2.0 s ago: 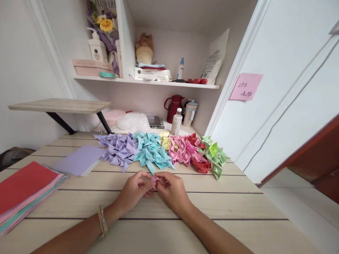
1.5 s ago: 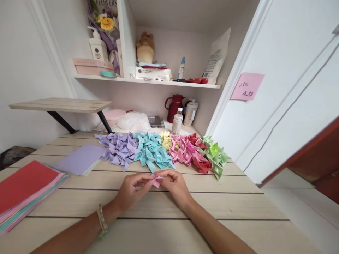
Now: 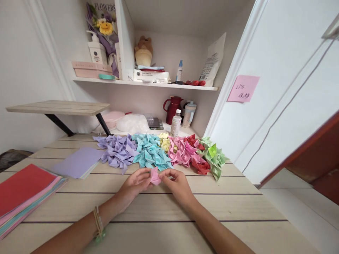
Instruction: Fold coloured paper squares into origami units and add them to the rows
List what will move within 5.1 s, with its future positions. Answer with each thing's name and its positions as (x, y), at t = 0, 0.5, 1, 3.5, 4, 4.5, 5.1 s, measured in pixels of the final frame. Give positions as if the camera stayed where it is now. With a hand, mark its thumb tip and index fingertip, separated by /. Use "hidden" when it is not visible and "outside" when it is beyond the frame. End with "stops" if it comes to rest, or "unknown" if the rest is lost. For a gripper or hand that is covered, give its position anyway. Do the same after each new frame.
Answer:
pink origami unit: (155, 177) (148, 185) (145, 180) hidden hidden hidden hidden
red paper square: (21, 188) (21, 188) (21, 188) outside outside (146, 180) (150, 163)
left hand: (151, 180)/(153, 172) (154, 188)/(152, 185) (149, 178)/(145, 179) (150, 189)/(152, 185) (153, 189)/(153, 185) unknown
right hand: (160, 177)/(158, 179) (152, 187)/(153, 188) (150, 192)/(153, 183) (34, 202)/(18, 203) (42, 189)/(44, 194) (165, 170)/(160, 166) (162, 172)/(160, 168)

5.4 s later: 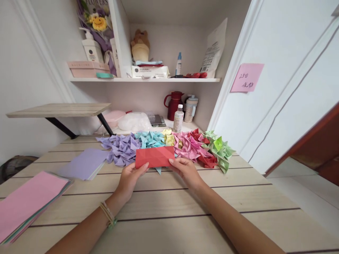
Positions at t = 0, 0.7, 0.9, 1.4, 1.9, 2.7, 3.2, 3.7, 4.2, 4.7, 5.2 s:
red paper square: (155, 157) (153, 155) (154, 159) (150, 164) (149, 162) (153, 159) (158, 168) (156, 159) (157, 165) (159, 171) (160, 181)
left hand: (148, 165)/(147, 162) (153, 173)/(152, 161) (152, 173)/(152, 165) (153, 174)/(150, 170) (150, 169)/(152, 171) (152, 167)/(151, 176) (155, 176)/(154, 161) (153, 172)/(152, 167) (152, 170)/(149, 164) (152, 173)/(153, 171) (152, 170)/(155, 174)
right hand: (172, 162)/(173, 166) (164, 177)/(157, 165) (164, 175)/(160, 165) (162, 174)/(162, 162) (159, 188)/(159, 161) (162, 172)/(162, 172) (164, 181)/(159, 169) (164, 173)/(167, 172) (165, 168)/(164, 160) (166, 167)/(163, 171) (166, 177)/(165, 175)

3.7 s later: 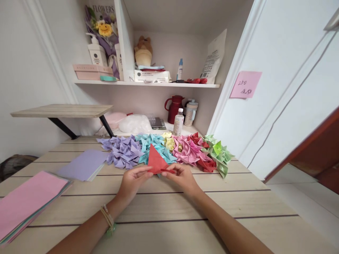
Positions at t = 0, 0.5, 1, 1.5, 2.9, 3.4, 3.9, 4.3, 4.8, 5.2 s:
red paper square: (156, 162) (157, 168) (159, 173) (160, 184) (160, 178) (157, 177) (157, 173) (156, 173) (159, 175) (156, 171)
left hand: (153, 174)/(152, 169) (152, 172)/(149, 166) (152, 175)/(153, 174) (152, 172)/(155, 176) (156, 181)/(156, 173) (151, 173)/(154, 172) (154, 174)/(151, 172) (148, 170)/(146, 168) (157, 179)/(153, 167) (152, 171)/(152, 172)
right hand: (164, 175)/(167, 174) (165, 171)/(164, 163) (166, 170)/(163, 174) (165, 180)/(165, 178) (164, 172)/(164, 181) (161, 177)/(161, 174) (163, 175)/(161, 172) (159, 188)/(158, 169) (165, 169)/(166, 167) (163, 173)/(164, 172)

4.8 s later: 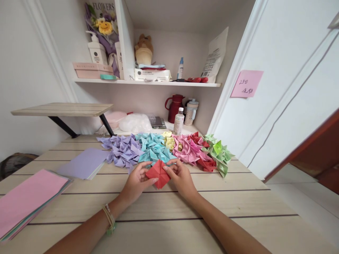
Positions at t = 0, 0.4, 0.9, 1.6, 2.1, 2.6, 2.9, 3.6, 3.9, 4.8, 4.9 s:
left hand: (156, 178)/(153, 166) (152, 170)/(152, 171) (153, 173)/(150, 168) (156, 175)/(156, 175) (155, 173)/(157, 175) (154, 172)/(157, 173) (153, 172)/(157, 173) (153, 171)/(157, 173) (156, 175)/(159, 178) (152, 175)/(155, 168) (152, 175)/(156, 168)
right hand: (165, 168)/(166, 166) (163, 172)/(164, 171) (163, 173)/(165, 172) (162, 172)/(159, 170) (159, 177)/(154, 171) (162, 172)/(156, 168) (162, 173)/(156, 168) (160, 177)/(156, 168) (161, 176)/(157, 170) (162, 175)/(162, 171) (162, 176)/(161, 172)

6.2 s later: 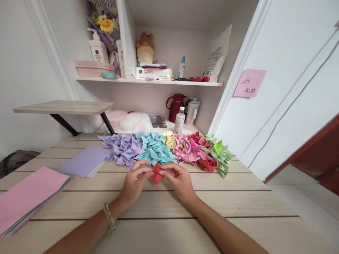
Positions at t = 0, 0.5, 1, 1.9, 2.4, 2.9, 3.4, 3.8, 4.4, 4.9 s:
red paper square: (157, 174) (157, 176) (161, 181) (156, 169) (157, 168) (159, 169) (155, 172) (155, 177) (158, 173) (157, 178)
left hand: (152, 172)/(155, 172) (154, 174)/(157, 170) (159, 181)/(160, 178) (154, 174)/(156, 169) (152, 172)/(153, 172) (156, 175)/(156, 174) (155, 176)/(157, 177) (155, 174)/(153, 164) (154, 173)/(154, 172) (158, 178)/(159, 176)
right hand: (161, 173)/(161, 169) (161, 173)/(162, 169) (161, 173)/(166, 165) (162, 171)/(159, 169) (164, 170)/(162, 170) (164, 168)/(161, 165) (159, 173)/(158, 172) (159, 173)/(160, 168) (162, 176)/(160, 167) (164, 175)/(159, 174)

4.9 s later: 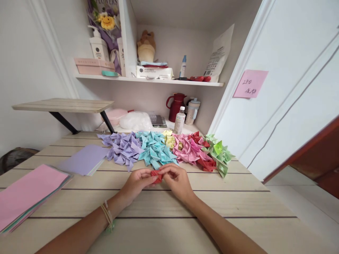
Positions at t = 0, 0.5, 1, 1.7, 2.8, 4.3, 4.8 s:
red paper square: (157, 177) (157, 178) (156, 179) (154, 183) (156, 178) (157, 176) (156, 172)
left hand: (157, 177)/(159, 176) (159, 180)/(161, 179) (155, 175)/(157, 180) (155, 176)/(156, 183) (157, 177)/(157, 175) (158, 178)/(158, 171) (156, 173)/(152, 170)
right hand: (163, 174)/(158, 174) (158, 176)/(156, 176) (159, 174)/(158, 175) (160, 180)/(158, 181) (160, 177)/(159, 173) (158, 175)/(156, 175) (155, 177)/(158, 173)

